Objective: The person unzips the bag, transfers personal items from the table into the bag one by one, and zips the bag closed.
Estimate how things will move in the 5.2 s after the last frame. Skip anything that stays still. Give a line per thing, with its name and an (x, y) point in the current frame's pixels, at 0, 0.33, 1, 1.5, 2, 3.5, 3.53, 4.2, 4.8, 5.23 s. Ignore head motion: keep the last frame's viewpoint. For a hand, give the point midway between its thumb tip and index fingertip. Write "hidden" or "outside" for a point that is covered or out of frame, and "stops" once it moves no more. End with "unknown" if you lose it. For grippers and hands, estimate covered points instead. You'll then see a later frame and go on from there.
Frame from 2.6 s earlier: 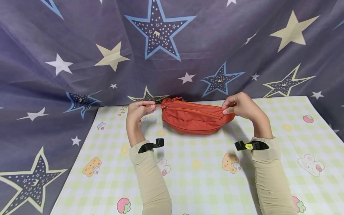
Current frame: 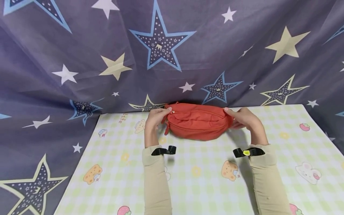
red waist bag: (198, 121) (197, 121) (196, 121) (193, 109) (192, 107) (193, 114) (193, 114) (193, 118) (193, 115) (193, 112)
left hand: (166, 110) (166, 110) (164, 113) (159, 105) (161, 102) (163, 109) (163, 110) (162, 117) (163, 107) (165, 106)
right hand: (221, 115) (221, 114) (218, 115) (221, 98) (217, 96) (215, 108) (216, 108) (217, 112) (214, 107) (213, 103)

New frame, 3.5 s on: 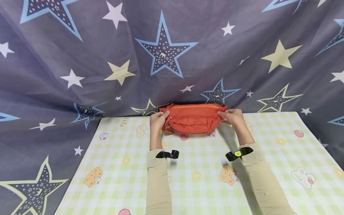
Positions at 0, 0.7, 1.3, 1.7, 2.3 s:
left hand: (164, 114) (163, 121) (164, 112) stops

